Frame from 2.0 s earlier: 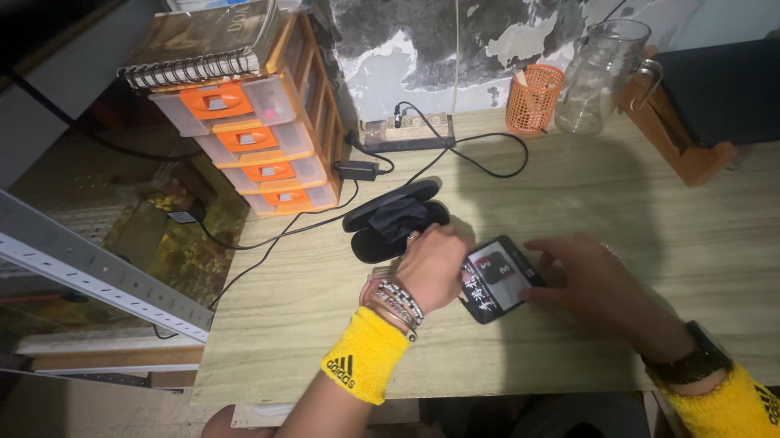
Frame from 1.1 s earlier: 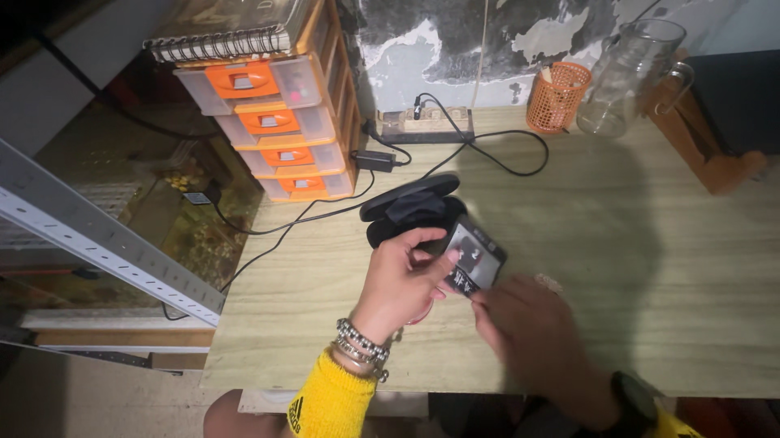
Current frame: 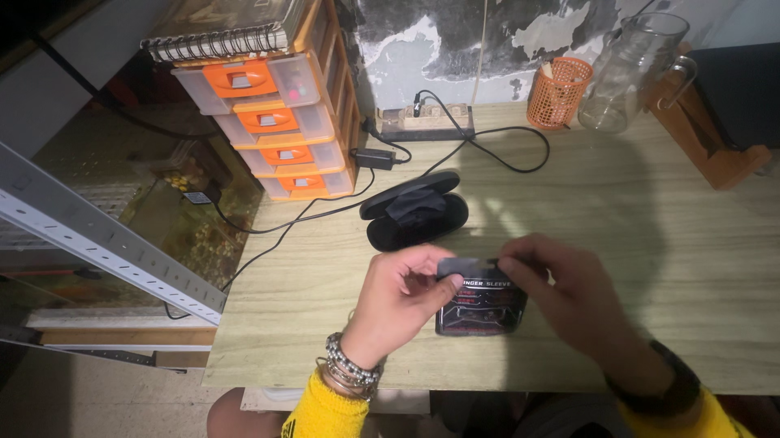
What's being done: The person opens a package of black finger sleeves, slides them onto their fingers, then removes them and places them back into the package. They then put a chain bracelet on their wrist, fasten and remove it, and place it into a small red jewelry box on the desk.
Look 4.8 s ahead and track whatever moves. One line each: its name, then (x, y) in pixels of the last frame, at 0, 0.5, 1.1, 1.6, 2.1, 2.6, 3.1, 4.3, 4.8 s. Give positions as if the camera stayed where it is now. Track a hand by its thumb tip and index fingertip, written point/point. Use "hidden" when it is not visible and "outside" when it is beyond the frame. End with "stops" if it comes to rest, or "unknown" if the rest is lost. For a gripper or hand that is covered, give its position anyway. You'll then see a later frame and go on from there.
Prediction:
black finger sleeve package: (480, 297) (461, 281) (459, 280) (474, 289) (482, 272) (498, 253) (488, 257) (488, 267) (491, 262)
left hand: (461, 281)/(463, 268) (427, 261)/(429, 242) (421, 262)/(425, 248) (429, 275)/(433, 271) (453, 264)/(443, 247) (490, 289)/(488, 275) (477, 282)/(482, 275) (474, 288)/(476, 291) (476, 293)/(465, 308)
right hand: (510, 269)/(506, 262) (498, 305)/(483, 291) (502, 298)/(488, 301) (522, 284)/(518, 286) (528, 283)/(522, 281) (511, 287)/(502, 263) (497, 296)/(489, 271) (489, 303)/(485, 278) (506, 306)/(501, 288)

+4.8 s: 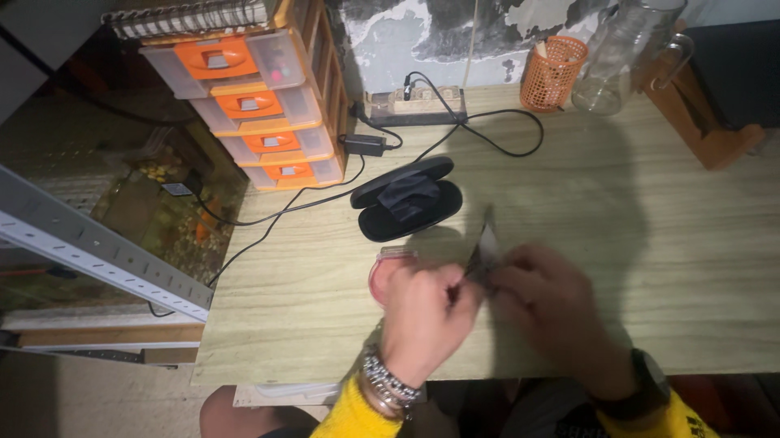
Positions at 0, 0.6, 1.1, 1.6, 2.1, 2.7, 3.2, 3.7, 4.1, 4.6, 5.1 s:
black finger sleeve package: (485, 249) (478, 261) (458, 273) (469, 294) (468, 283) (474, 284) (458, 267) (448, 259) stops
black finger sleeve with red trim: hidden hidden hidden hidden hidden hidden (522, 287) (486, 280) (470, 279) (467, 274) (479, 278)
black finger sleeve with red trim: hidden hidden hidden hidden hidden hidden (519, 282) (510, 279) (499, 287) (496, 278) (496, 278)
left hand: (470, 281)/(459, 297) (469, 252)/(462, 257) (472, 281)/(448, 219) (499, 344)/(464, 250) (442, 260)/(497, 266) (460, 251)/(459, 224) (457, 249)/(443, 210) (491, 283)/(489, 267) (463, 276)/(464, 249) (464, 273)/(457, 234) (482, 282)/(473, 273)
right hand: (500, 293)/(495, 275) (518, 288)/(512, 279) (512, 298)/(513, 293) (510, 324)/(495, 310) (495, 329)/(502, 311) (488, 328)/(498, 311) (527, 291)/(523, 279) (515, 289)/(507, 277) (505, 289)/(496, 275) (497, 294)/(495, 278) (498, 295)/(493, 289)

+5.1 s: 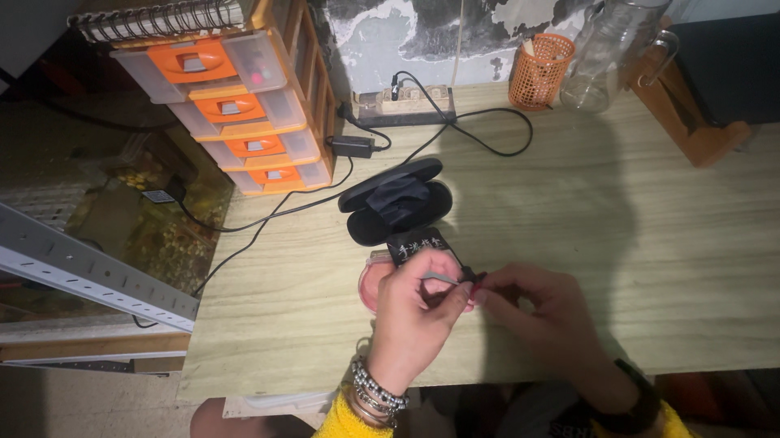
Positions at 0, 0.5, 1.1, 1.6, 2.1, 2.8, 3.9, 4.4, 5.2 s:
black finger sleeve with red trim: (468, 281) (448, 302) (455, 305) (469, 283) (484, 259) (494, 279) (489, 260) (483, 264) (493, 267)
left hand: (471, 286)/(462, 276) (477, 293)/(472, 289) (476, 297)/(475, 296) (481, 299)/(475, 288) (457, 280)/(455, 271) (473, 291)/(485, 294) (470, 288)/(466, 291) (487, 289)/(486, 275) (496, 300)/(493, 287)
right hand: (487, 297)/(482, 291) (488, 297)/(487, 292) (496, 299)/(495, 284) (494, 308)/(492, 286) (486, 324)/(488, 291) (504, 352)/(486, 321) (499, 369)/(489, 264) (496, 351)/(483, 272) (499, 336)/(498, 306)

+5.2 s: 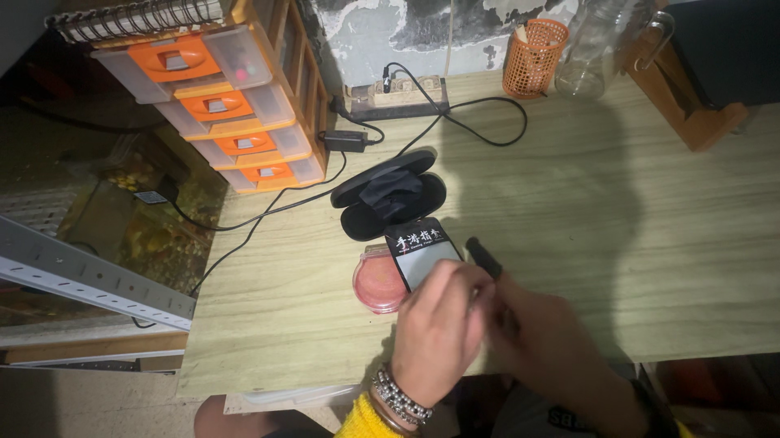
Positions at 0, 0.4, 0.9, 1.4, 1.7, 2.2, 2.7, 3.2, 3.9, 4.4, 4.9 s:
black finger sleeve package: (427, 258) (427, 258) (427, 258) (427, 258) (427, 258) (427, 258) (427, 258) (427, 258) (457, 257) (490, 268) (490, 268)
black finger sleeve with red trim: (484, 258) (482, 255) (480, 256) (474, 256) (470, 262) (481, 262) (482, 254) (516, 232) (525, 223) (512, 229) (505, 236)
black finger sleeve with red trim: (475, 276) (475, 276) (475, 276) (475, 276) (475, 276) (475, 276) (475, 276) (475, 276) (477, 287) (478, 294) (465, 296)
left hand: (485, 292)/(482, 278) (464, 293)/(471, 264) (483, 304)/(484, 284) (481, 283)/(474, 268) (473, 301)/(470, 285) (474, 297)/(474, 281) (474, 309)/(476, 279) (451, 281)/(443, 270) (428, 258)/(415, 252) (472, 296)/(469, 286) (456, 305)/(456, 293)
right hand: (492, 327)/(491, 297) (489, 363)/(475, 263) (488, 364)/(468, 275) (487, 343)/(478, 315) (489, 327)/(484, 299) (487, 323)/(490, 308) (482, 373)/(478, 321) (497, 317)/(491, 291) (504, 279)/(516, 269) (498, 298)/(498, 232) (484, 295)/(484, 252)

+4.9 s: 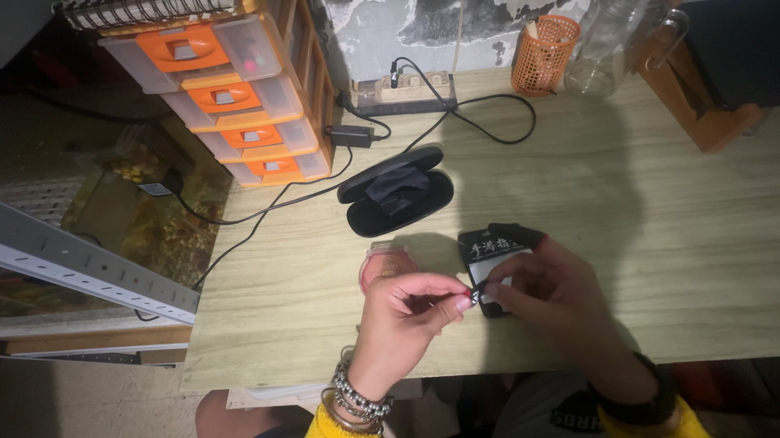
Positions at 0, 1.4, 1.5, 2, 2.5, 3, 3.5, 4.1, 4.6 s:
black finger sleeve with red trim: (517, 235) (520, 261) (522, 261) (546, 238) (529, 261) (561, 267) (543, 277) (590, 265) (542, 262)
black finger sleeve with red trim: (477, 294) (471, 286) (468, 285) (461, 285) (464, 287) (446, 256) (470, 272) (475, 278) (471, 283)
left hand: (466, 303)/(467, 291) (464, 298)/(467, 289) (463, 296)/(463, 287) (461, 308)/(468, 285) (466, 320)/(465, 300) (462, 321)/(451, 269) (458, 321)/(485, 302) (487, 358)/(478, 305) (464, 334)/(466, 299)
right hand: (495, 293)/(495, 250) (475, 311)/(487, 296) (475, 311)/(486, 298) (488, 293)/(520, 242) (473, 306)/(479, 290) (475, 303)/(480, 288) (479, 292)/(489, 291) (507, 303)/(532, 278) (484, 310)/(492, 293)

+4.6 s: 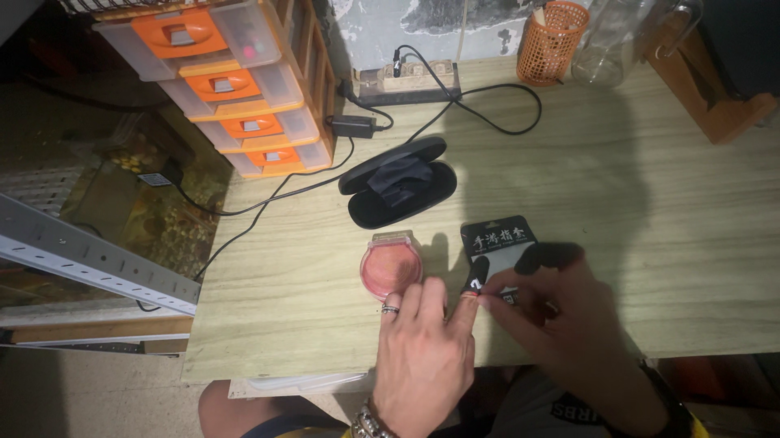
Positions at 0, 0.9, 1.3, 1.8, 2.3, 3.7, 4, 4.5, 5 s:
black finger sleeve with red trim: (548, 255) (517, 251) (516, 266) (567, 277) (577, 292) (511, 280) (504, 234) (481, 276) (470, 274)
black finger sleeve with red trim: (475, 276) (484, 303) (475, 287) (463, 266) (472, 275) (417, 282) (365, 254) (418, 275) (418, 270)
left hand: (467, 328)/(470, 293) (486, 331)/(479, 322) (484, 329)/(469, 306) (455, 349)/(467, 289) (465, 359)/(480, 302) (445, 324)/(438, 283) (306, 295)/(374, 240) (447, 309)/(436, 276) (457, 328)/(414, 250)
right hand: (487, 304)/(496, 287) (496, 312)/(524, 280) (485, 317)/(504, 288) (484, 308)/(488, 290) (490, 308)/(496, 296) (490, 319)/(490, 296) (587, 261)/(495, 244) (519, 343)/(475, 256) (452, 356)/(462, 268)

